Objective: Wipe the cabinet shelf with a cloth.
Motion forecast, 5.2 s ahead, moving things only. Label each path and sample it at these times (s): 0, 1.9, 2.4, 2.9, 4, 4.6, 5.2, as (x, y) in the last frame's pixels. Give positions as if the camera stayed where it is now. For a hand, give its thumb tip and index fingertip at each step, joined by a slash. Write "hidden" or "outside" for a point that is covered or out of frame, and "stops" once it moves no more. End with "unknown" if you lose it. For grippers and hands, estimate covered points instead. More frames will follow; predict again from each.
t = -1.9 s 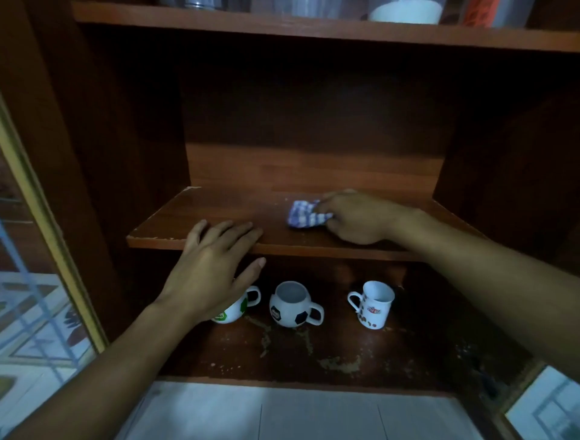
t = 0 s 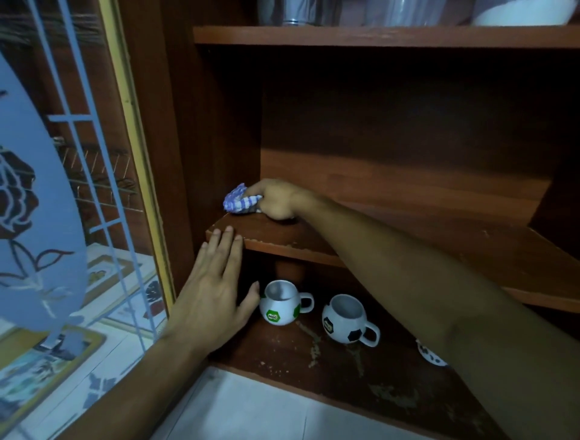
blue and white checked cloth: (242, 201) (575, 258) (359, 217) (436, 262) (470, 246) (349, 243) (253, 212)
left hand: (254, 281)/(234, 237) (380, 277)/(360, 254) (319, 269)/(292, 243) (332, 281)/(307, 249) (333, 288)/(313, 249) (275, 286)/(264, 242) (262, 292)/(258, 246)
right hand: (259, 204)/(241, 201) (537, 241)/(553, 246) (367, 215)/(351, 220) (447, 252)/(429, 265) (466, 237)/(476, 249) (354, 235)/(359, 244) (276, 213)/(261, 213)

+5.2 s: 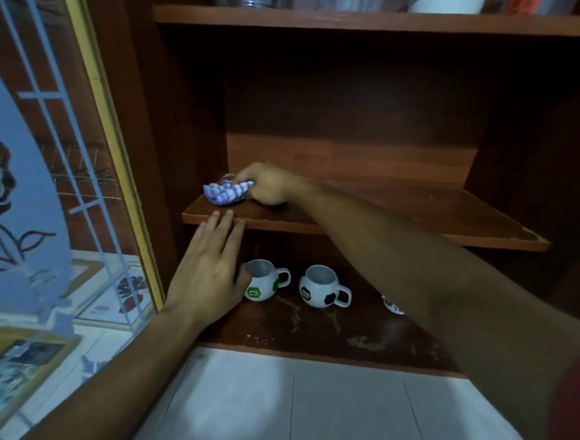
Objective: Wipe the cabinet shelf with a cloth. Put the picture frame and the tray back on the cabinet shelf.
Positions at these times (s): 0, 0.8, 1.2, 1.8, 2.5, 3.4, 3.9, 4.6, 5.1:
blue and white checked cloth: (227, 191) (466, 218) (458, 206) (471, 296) (455, 423) (457, 432) outside stops
left hand: (245, 263)/(235, 222) (305, 273)/(309, 223) (325, 272)/(328, 224) (329, 307)/(323, 258) (363, 381)/(349, 337) (455, 432)/(432, 395) (427, 380)/(416, 354) (353, 259)/(361, 204) (356, 255)/(365, 171)
right hand: (249, 193)/(235, 194) (470, 221)/(466, 227) (473, 194)/(470, 204) (485, 273)/(482, 280) (462, 396)/(452, 398) (466, 413)/(471, 394) (445, 382)/(452, 345) (399, 290)/(421, 204) (400, 285)/(434, 181)

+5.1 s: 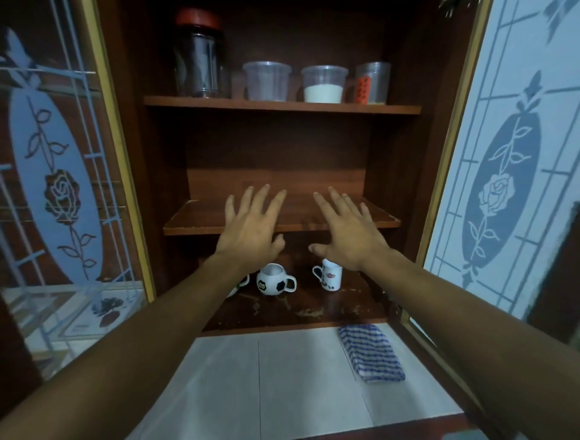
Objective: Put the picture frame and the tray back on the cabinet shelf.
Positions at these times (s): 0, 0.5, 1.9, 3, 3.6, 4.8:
left hand: (283, 232)/(281, 185) (274, 250)/(268, 195) outside outside outside outside
right hand: (308, 244)/(316, 188) (296, 260)/(312, 195) outside outside outside outside/(22, 300)

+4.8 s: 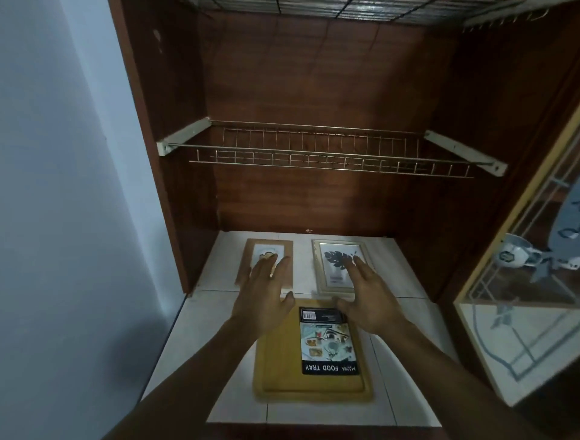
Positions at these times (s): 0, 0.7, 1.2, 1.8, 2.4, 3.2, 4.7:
wooden picture frame with yellow print: (266, 261) (266, 261) (266, 261) (269, 261) (271, 258) (270, 257) (265, 243)
cream picture frame with leaf and vase print: (343, 266) (343, 266) (343, 266) (343, 267) (345, 268) (345, 268) (353, 251)
left hand: (293, 293)/(285, 256) (283, 273)/(274, 261) (281, 274)/(255, 257) (282, 273)/(247, 248) (284, 271)/(250, 243) (280, 266)/(248, 242) (246, 232)/(248, 230)
right hand: (330, 298)/(345, 252) (341, 276)/(355, 258) (340, 276)/(369, 267) (341, 278)/(370, 264) (342, 280)/(377, 273) (361, 260)/(368, 269) (377, 248)/(372, 248)

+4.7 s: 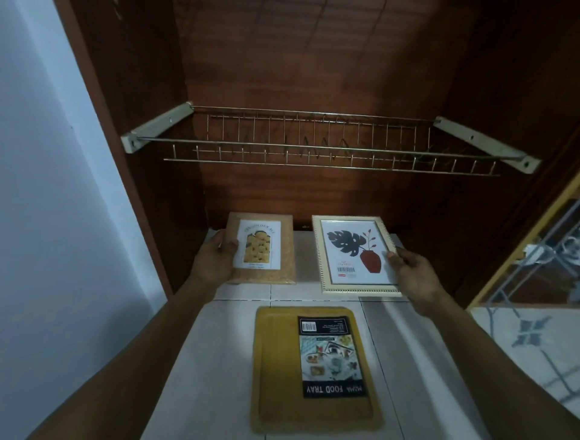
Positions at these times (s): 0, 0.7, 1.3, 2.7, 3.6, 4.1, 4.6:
wooden picture frame with yellow print: (258, 248) (255, 304) outside hidden outside outside outside
cream picture frame with leaf and vase print: (356, 254) (382, 304) (433, 435) outside outside outside outside
left hand: (237, 237)/(239, 233) (221, 289)/(225, 280) outside/(140, 407) unknown
right hand: (384, 252)/(378, 251) (422, 303)/(412, 294) outside/(481, 412) unknown

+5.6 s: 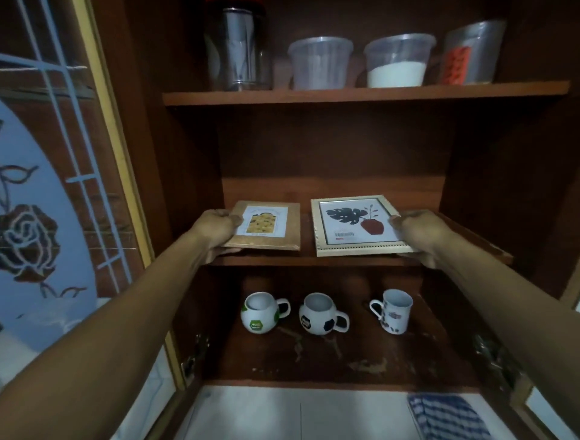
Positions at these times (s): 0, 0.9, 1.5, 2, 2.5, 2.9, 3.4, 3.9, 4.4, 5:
wooden picture frame with yellow print: (263, 224) (257, 225) (253, 225) (254, 228) (252, 229) (252, 230) (251, 229) (224, 233) stops
cream picture frame with leaf and vase print: (359, 224) (338, 224) (335, 224) (331, 227) (331, 230) (329, 230) (329, 231) (323, 233) stops
left hand: (242, 216)/(239, 214) (241, 215)/(240, 217) (239, 223)/(225, 215) (234, 224)/(226, 217) (232, 225)/(226, 221) (234, 226)/(226, 219) (235, 223)/(226, 217) (260, 210)/(248, 196) (293, 234)/(281, 186) (274, 291)/(270, 234)
right hand: (390, 217)/(383, 221) (365, 215)/(366, 221) (363, 217)/(367, 225) (360, 222)/(365, 228) (353, 227)/(371, 226) (346, 227)/(369, 230) (351, 220)/(369, 225) (334, 221)/(352, 197) (321, 230)/(337, 180) (310, 299)/(318, 231)

